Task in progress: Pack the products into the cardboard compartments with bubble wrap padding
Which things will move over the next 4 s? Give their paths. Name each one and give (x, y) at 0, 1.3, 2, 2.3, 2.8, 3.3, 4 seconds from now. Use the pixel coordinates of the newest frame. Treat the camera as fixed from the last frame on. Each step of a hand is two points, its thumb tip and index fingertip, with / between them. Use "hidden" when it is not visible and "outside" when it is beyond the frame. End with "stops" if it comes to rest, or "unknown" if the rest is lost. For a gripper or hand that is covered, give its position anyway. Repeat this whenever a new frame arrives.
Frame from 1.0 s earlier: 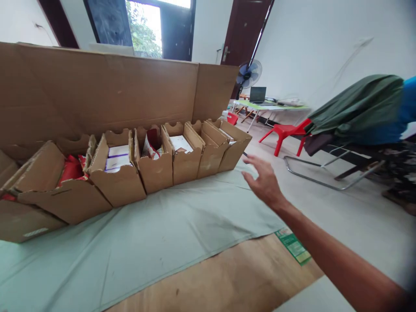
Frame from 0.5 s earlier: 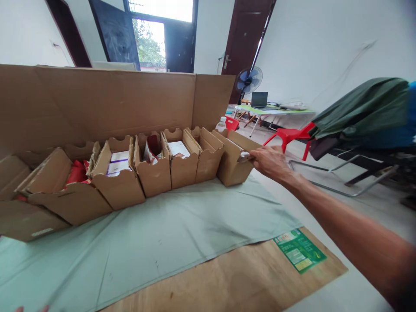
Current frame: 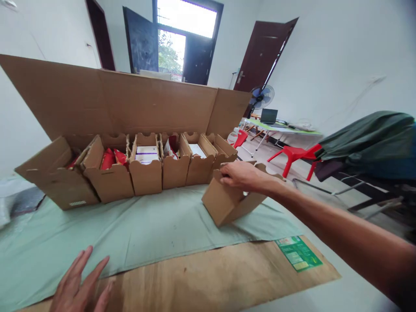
cardboard compartment: (233, 198) (194, 193) (201, 195) (200, 193) (204, 193) (204, 193) (204, 189)
white Super Meal box: hidden (192, 182) (187, 181) (191, 182) (200, 179) (205, 183) (195, 181)
right hand: (224, 179)/(225, 183) (220, 174)/(213, 171) (201, 188)/(182, 177) (201, 189)/(184, 178) (209, 183)/(195, 174) (227, 207)/(225, 196) (193, 177)/(174, 180)

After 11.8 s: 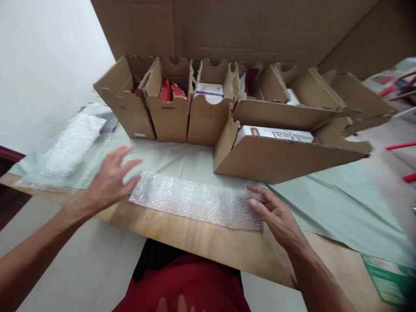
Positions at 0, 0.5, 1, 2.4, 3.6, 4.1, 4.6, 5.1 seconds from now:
bubble wrap sheet: (196, 200) (218, 211) (226, 216) (216, 224) (209, 215) (208, 219) (195, 216) (180, 187)
left hand: (137, 172)/(139, 160) (176, 191)/(185, 176) (213, 217)/(222, 205) (166, 220)/(174, 198) (157, 197)/(153, 197) (153, 188)/(147, 188) (184, 195)/(192, 185) (171, 216)/(167, 190)
right hand: (247, 196)/(244, 188) (275, 209)/(262, 203) (289, 227)/(277, 224) (265, 240)/(264, 219) (271, 228)/(270, 227) (267, 235)/(268, 236) (217, 272)/(207, 256) (197, 203)/(197, 182)

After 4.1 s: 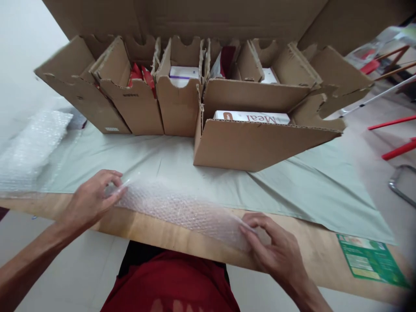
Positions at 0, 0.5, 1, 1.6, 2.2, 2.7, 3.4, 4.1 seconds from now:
cardboard compartment: (260, 133) (260, 133) (260, 133) (260, 133) (260, 133) (260, 133) (260, 133) (255, 144)
bubble wrap sheet: (182, 212) (169, 210) (152, 181) (152, 188) (154, 198) (161, 191) (205, 219) (240, 102)
left hand: (123, 184)/(118, 186) (157, 189)/(165, 179) (144, 213)/(137, 186) (144, 226)/(148, 219) (141, 220)/(144, 206) (135, 207)/(135, 192) (184, 216)/(180, 171) (202, 137)/(219, 122)
right hand: (242, 224)/(243, 225) (191, 265)/(182, 250) (168, 197)/(172, 175) (170, 214)/(159, 213) (166, 214)/(158, 208) (166, 199)/(161, 193) (220, 210)/(213, 198) (251, 90)/(254, 77)

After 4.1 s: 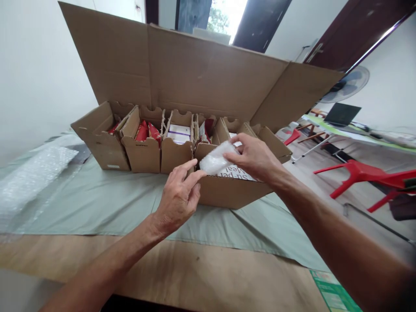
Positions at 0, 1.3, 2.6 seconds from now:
cardboard compartment: (231, 186) (229, 183) (184, 213)
white Super Meal box: (234, 172) hidden (199, 207)
bubble wrap sheet: (218, 159) hidden (154, 212)
left hand: (194, 182)/(206, 174) (195, 183)/(207, 171) (162, 242)/(147, 213)
right hand: (224, 154)/(225, 146) (202, 169)/(200, 175) (228, 241)/(235, 211)

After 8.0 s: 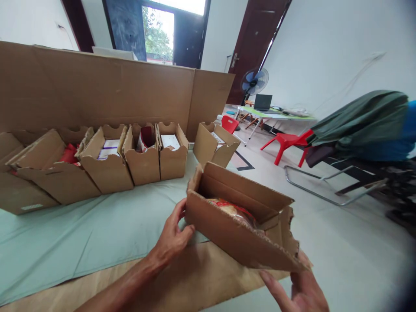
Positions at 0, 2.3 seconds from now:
cardboard compartment: (240, 221) (111, 184)
left hand: (194, 225)/(192, 199) outside

